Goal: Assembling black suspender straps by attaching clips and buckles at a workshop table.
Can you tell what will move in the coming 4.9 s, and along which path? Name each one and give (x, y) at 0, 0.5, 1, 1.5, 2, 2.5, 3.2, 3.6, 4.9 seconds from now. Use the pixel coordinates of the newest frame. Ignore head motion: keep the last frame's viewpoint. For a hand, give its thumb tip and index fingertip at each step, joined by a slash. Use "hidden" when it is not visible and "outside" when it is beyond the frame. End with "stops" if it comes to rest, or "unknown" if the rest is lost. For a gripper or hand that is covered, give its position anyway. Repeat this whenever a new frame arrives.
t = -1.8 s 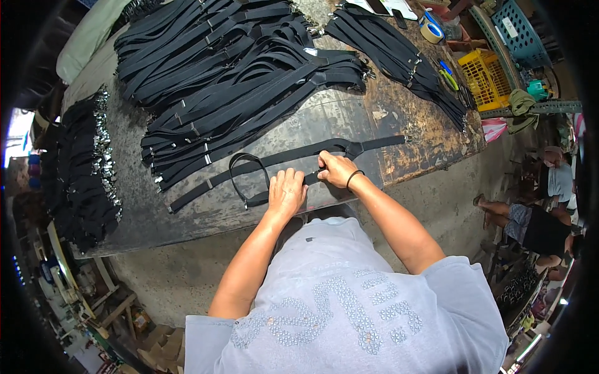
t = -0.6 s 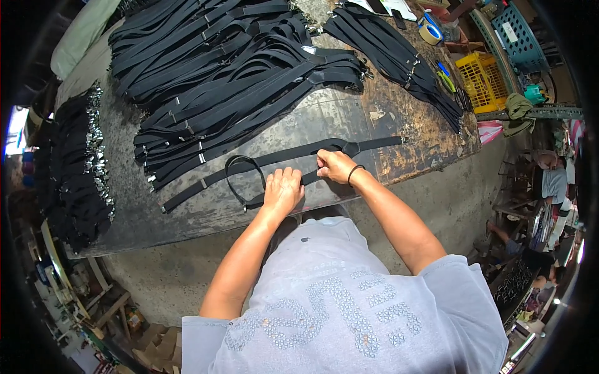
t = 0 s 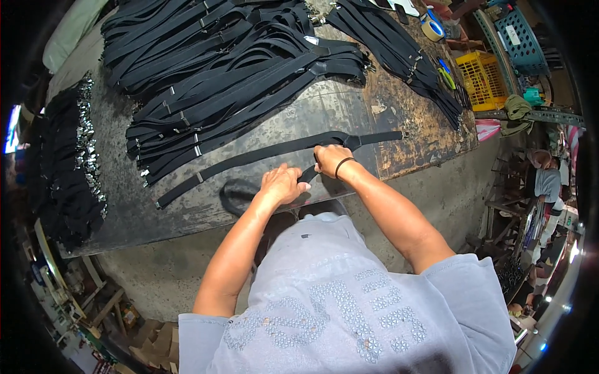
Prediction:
black Y-shaped suspenders: (298, 145) (296, 144) (289, 147) (262, 152) (261, 150) (283, 146) (265, 148) (262, 149) (296, 143)
left hand: (306, 184)/(295, 177) (256, 225)/(238, 231) (224, 225)/(220, 229) (207, 234)/(212, 226) (132, 261)/(135, 259) (208, 205)/(204, 200) (207, 184)/(201, 173) (209, 185)/(205, 172) (185, 184)/(179, 173)

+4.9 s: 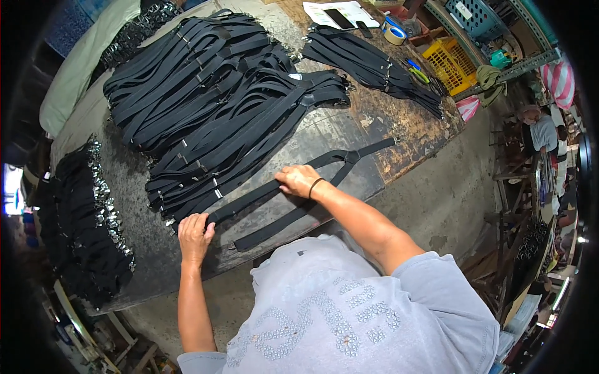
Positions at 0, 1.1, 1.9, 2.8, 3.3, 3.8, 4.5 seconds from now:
black Y-shaped suspenders: (304, 170) (299, 172) (302, 170) (321, 162) (321, 162) (315, 165) (318, 166)
left hand: (212, 225)/(205, 215) (293, 179)/(288, 168) (293, 181)/(286, 171) (308, 174)/(301, 159) (315, 171)/(309, 158) stops
right hand: (282, 187)/(282, 180) (303, 175)/(300, 166) (314, 170)/(312, 161) (363, 136)/(360, 128) (344, 154)/(339, 146) (324, 168)/(319, 159) (323, 166)/(321, 156)

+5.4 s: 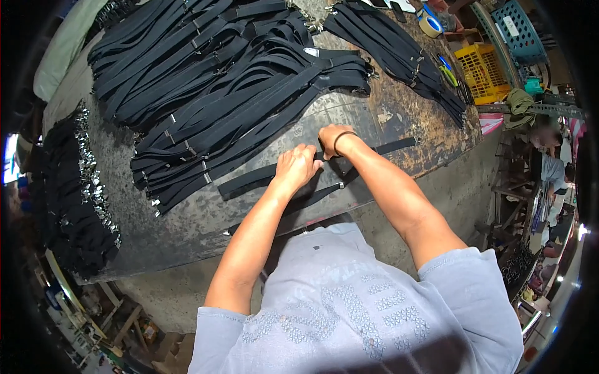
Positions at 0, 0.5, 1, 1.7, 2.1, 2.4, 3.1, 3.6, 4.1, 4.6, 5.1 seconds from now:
black Y-shaped suspenders: (319, 158) (315, 161) (320, 162) (308, 172) (301, 181) (298, 176) (297, 178) (293, 179) (310, 162) (310, 161) (353, 153)
left hand: (319, 163)/(312, 152) (303, 172)/(295, 162) (314, 170)/(306, 158) (292, 183)/(292, 174) (255, 185)/(260, 204) (234, 209)/(237, 209) (213, 225)/(211, 213) (162, 247)/(160, 247) (210, 203)/(201, 188) (228, 225)/(216, 208) (323, 128)/(306, 44)
right hand: (328, 159)/(326, 146) (331, 158)/(333, 152) (332, 150)/(329, 145) (318, 129)/(334, 114) (324, 132)/(338, 117) (320, 135)/(335, 120) (319, 136)/(335, 121) (318, 133)/(331, 119) (322, 123)/(331, 113) (381, 152)/(385, 143) (315, 27)/outside

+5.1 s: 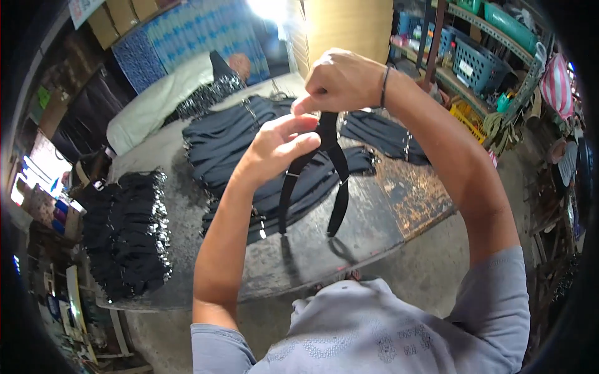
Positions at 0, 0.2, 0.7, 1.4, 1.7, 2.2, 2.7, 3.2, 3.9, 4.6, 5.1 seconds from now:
black Y-shaped suspenders: (323, 145) (311, 89) (335, 54) (430, 174) (437, 159) (406, 137) (399, 147) (405, 144) hidden hidden hidden
black Y-shaped suspenders: hidden hidden hidden hidden hidden hidden hidden hidden (332, 173) (304, 164) (202, 156)
left hand: (314, 140)/(311, 125) (301, 60)/(302, 59) outside (397, 285)/(416, 273) (375, 217)/(374, 219) (345, 125)/(339, 124) (342, 128)/(337, 118) (354, 125)/(349, 107) (365, 240)/(357, 249) (316, 171)/(289, 142) (220, 175)/(195, 130)
right hand: (303, 113)/(326, 98) (255, 39)/(297, 25) outside (442, 60)/(440, 54) (489, 115)/(501, 125) (459, 159)/(466, 165) (444, 167)/(450, 165) (459, 167)/(459, 165) (369, 160)/(368, 156) (311, 155)/(307, 138) (216, 126)/(223, 103)

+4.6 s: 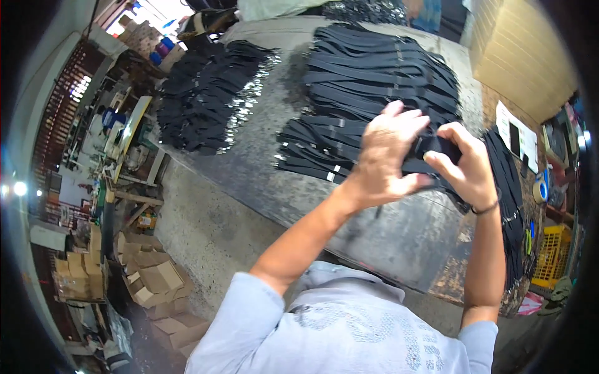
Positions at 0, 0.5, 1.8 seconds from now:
black Y-shaped suspenders: (416, 161) (300, 78) (381, 224)
left hand: (421, 178)/(419, 126) (318, 106)/(310, 39) (294, 200)/(285, 188)
right hand: (430, 158)/(441, 136) (318, 61)/(352, 29) (450, 263)/(459, 262)

